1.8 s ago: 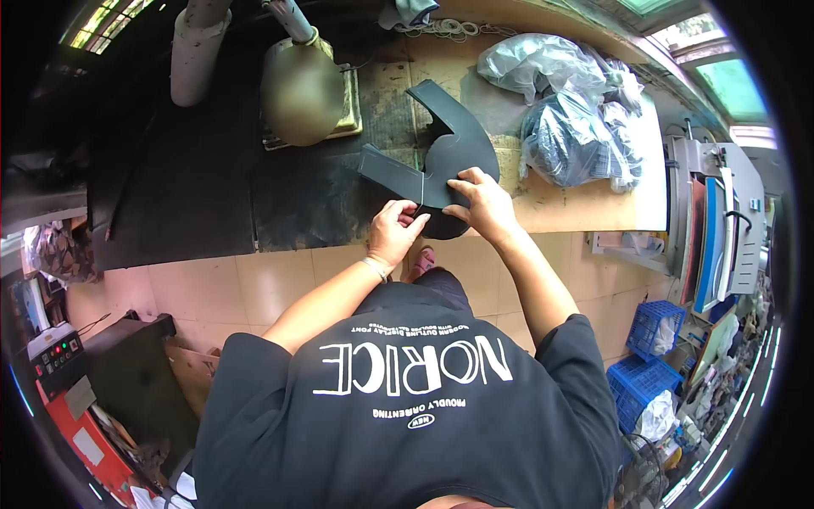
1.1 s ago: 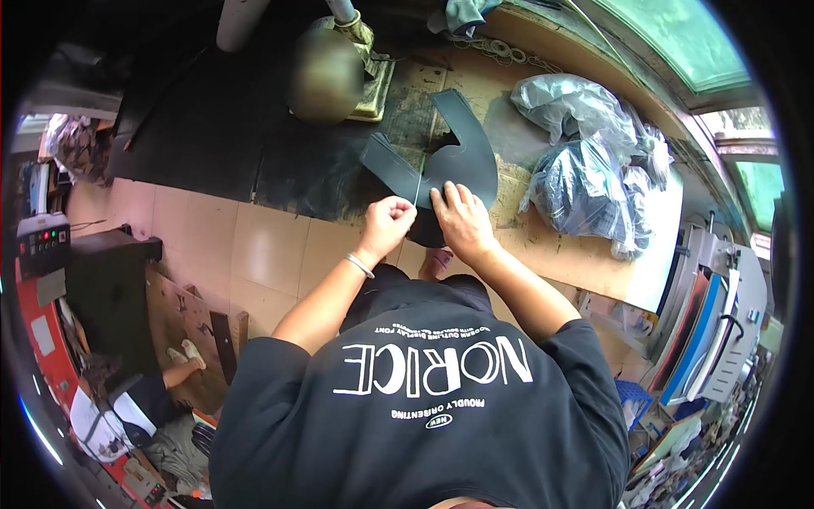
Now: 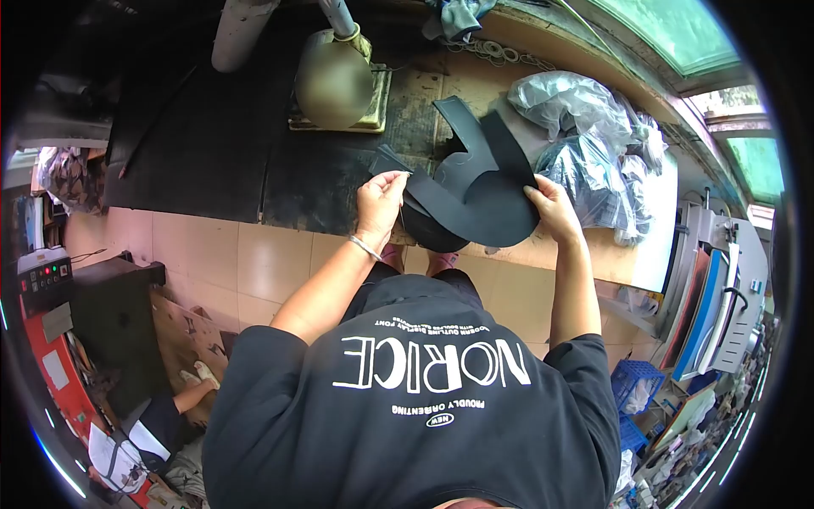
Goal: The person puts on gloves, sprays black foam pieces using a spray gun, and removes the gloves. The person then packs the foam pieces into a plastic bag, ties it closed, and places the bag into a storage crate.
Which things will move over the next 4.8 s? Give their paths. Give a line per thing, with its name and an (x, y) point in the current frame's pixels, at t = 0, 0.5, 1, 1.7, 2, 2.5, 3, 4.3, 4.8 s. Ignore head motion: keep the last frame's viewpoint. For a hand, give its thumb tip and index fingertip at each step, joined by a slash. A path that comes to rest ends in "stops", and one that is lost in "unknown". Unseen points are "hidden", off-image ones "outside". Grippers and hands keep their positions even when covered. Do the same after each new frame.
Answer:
banded stack of black U-shaped foam pieces: (450, 191) (450, 191) (457, 201) (444, 211) (444, 212) (446, 217) (476, 223) (601, 441) (639, 441)
single black U-shaped foam piece: (493, 210) (466, 197) (461, 196) hidden hidden hidden hidden hidden hidden
left hand: (404, 173)/(405, 173) (426, 191)/(427, 192) (413, 221)/(406, 228) (398, 198)/(411, 206) (397, 202)/(408, 210) (400, 204)/(407, 205) (438, 213)/(435, 199) (593, 425)/(593, 424) (634, 422)/(634, 423)
right hand: (527, 189)/(518, 181) (498, 178)/(490, 172) (506, 161)/(508, 165) (477, 137)/(475, 155) (475, 138)/(470, 164) (486, 194)/(489, 162) (520, 220)/(506, 195) (579, 469)/(593, 461) (621, 474)/(625, 468)

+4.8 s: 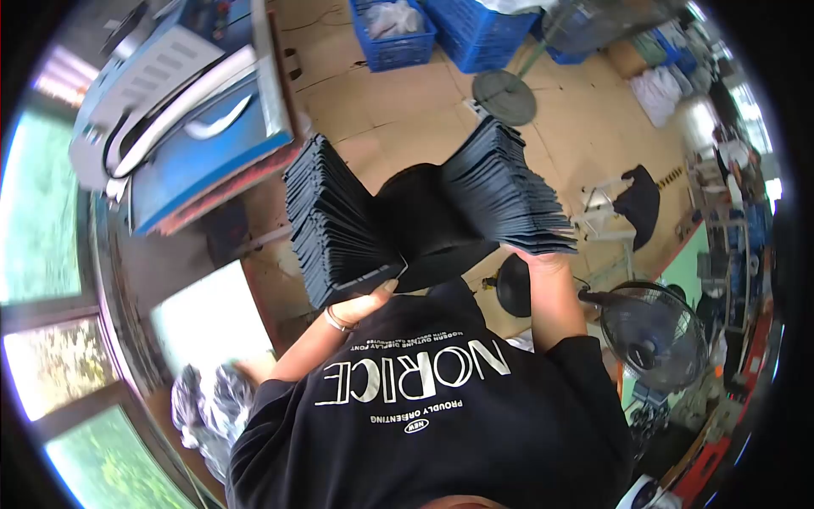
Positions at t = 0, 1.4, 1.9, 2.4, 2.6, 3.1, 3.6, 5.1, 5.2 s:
banded stack of black U-shaped foam pieces: (420, 223) outside outside outside outside outside outside outside outside
left hand: (390, 285)/(394, 271) outside outside outside outside outside outside outside outside
right hand: (521, 222)/(503, 174) outside outside outside outside outside outside outside outside

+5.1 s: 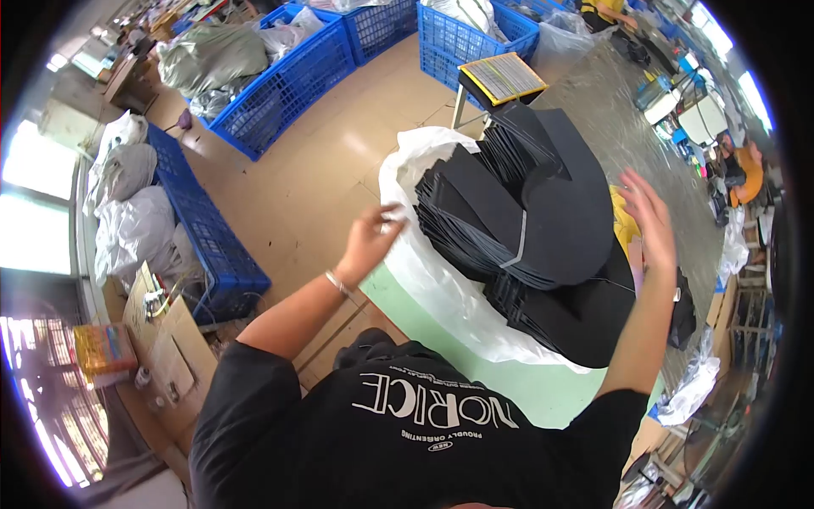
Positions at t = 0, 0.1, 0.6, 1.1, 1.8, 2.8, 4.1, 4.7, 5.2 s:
white plastic bag: (439, 286) (429, 272) (439, 273) (452, 291) (472, 307) (470, 305) (483, 297) (556, 302) (587, 365)
second stack of black U-shaped foam pieces: (579, 312) (579, 312) (579, 312) (579, 312) (579, 312) (579, 312) (579, 312) (579, 312) (579, 333)
left hand: (409, 217)/(401, 207) (396, 182)/(381, 164) (457, 104)/(455, 112) (390, 207)/(388, 209) (484, 131)/(477, 134) (480, 121)/(475, 126) (378, 40)/(410, 71) unknown
right hand: (639, 188)/(630, 176) (671, 228)/(669, 215) (589, 359)/(585, 350) (575, 355)/(570, 355) (622, 318)/(627, 314) (633, 274)/(637, 271) (621, 384)/(622, 382) unknown

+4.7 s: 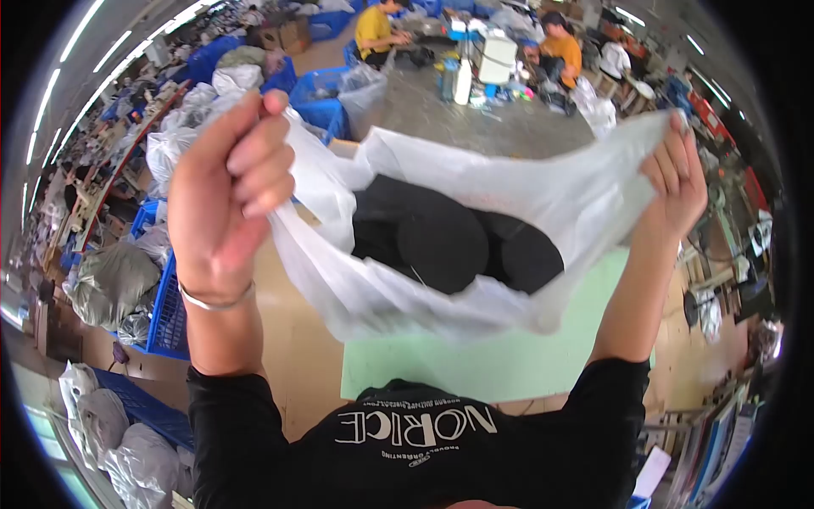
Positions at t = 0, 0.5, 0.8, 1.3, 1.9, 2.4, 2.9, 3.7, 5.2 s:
white plastic bag: (432, 299) (485, 289) (388, 341) (420, 343) (413, 336) (414, 333) (408, 337) (403, 340) (461, 322)
second stack of black U-shaped foam pieces: (524, 255) (521, 290) (511, 290) hidden hidden hidden hidden hidden hidden
left hand: (248, 95)/(278, 96) (519, 131)/(512, 139) (520, 175)/(484, 144) (412, 222)/(424, 220) (457, 205)/(474, 234) (454, 275)/(458, 263) (462, 275)/(455, 269) (393, 259)/(427, 316) (447, 257)/(457, 267)
right hand: (690, 137)/(670, 111) (658, 152)/(611, 102) (511, 153)/(498, 103) (485, 158)/(491, 154) (488, 213)/(502, 193) (509, 225)/(500, 225) (480, 214)/(466, 207) (478, 217)/(476, 229) (441, 262)/(435, 234)

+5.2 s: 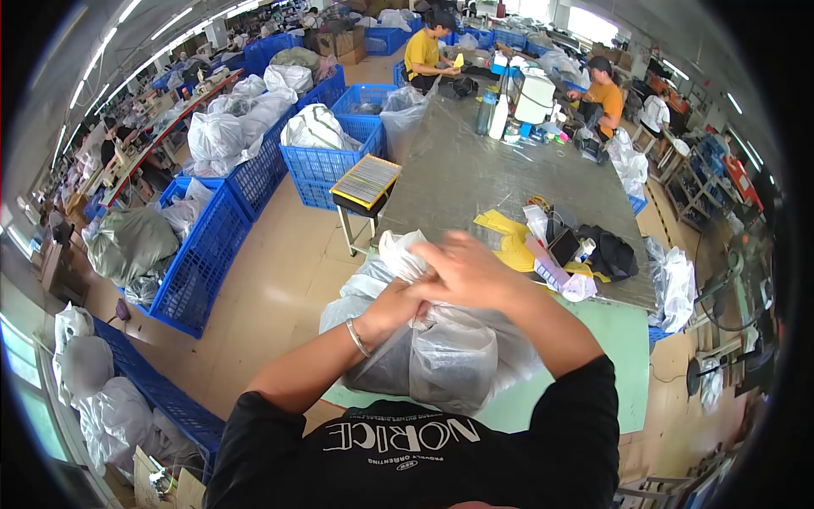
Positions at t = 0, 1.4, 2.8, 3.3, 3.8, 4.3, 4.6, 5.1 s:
white plastic bag: (432, 344) (440, 324) (231, 368) (127, 338) (130, 231) (142, 185) (150, 168) (154, 150)
left hand: (432, 280)/(442, 291) (427, 315)/(438, 289) (246, 399)/(236, 400) (133, 351)/(133, 354) (136, 238)/(135, 241) (146, 183)/(145, 186) (154, 164)/(151, 166) (155, 146)/(150, 149)
right hand: (421, 282)/(421, 255) (432, 311)/(439, 294) (259, 405)/(266, 382) (134, 349)/(138, 337) (136, 231)/(139, 227) (150, 181)/(152, 178) (158, 164)/(160, 162) (158, 145)/(158, 145)

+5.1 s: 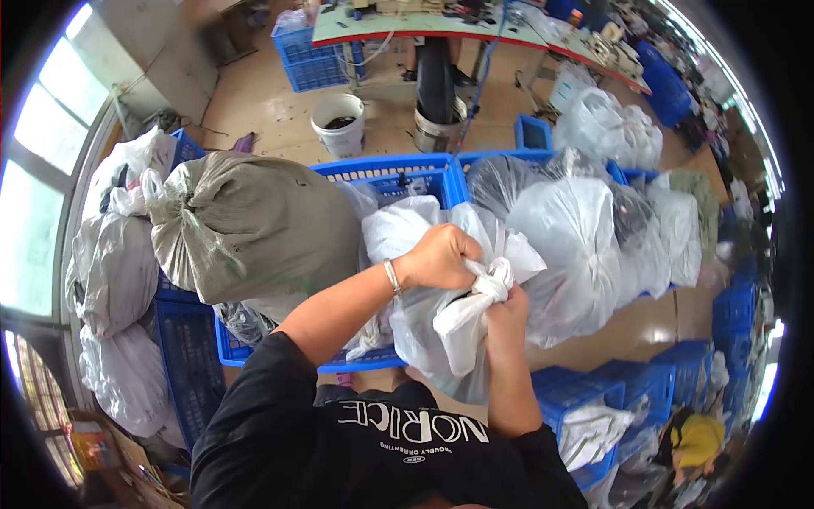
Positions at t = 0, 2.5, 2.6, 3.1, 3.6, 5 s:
left hand: (471, 275)/(450, 264) outside outside outside outside unknown
right hand: (480, 290)/(482, 276) (281, 412)/(280, 408) (254, 412)/(253, 408) unknown

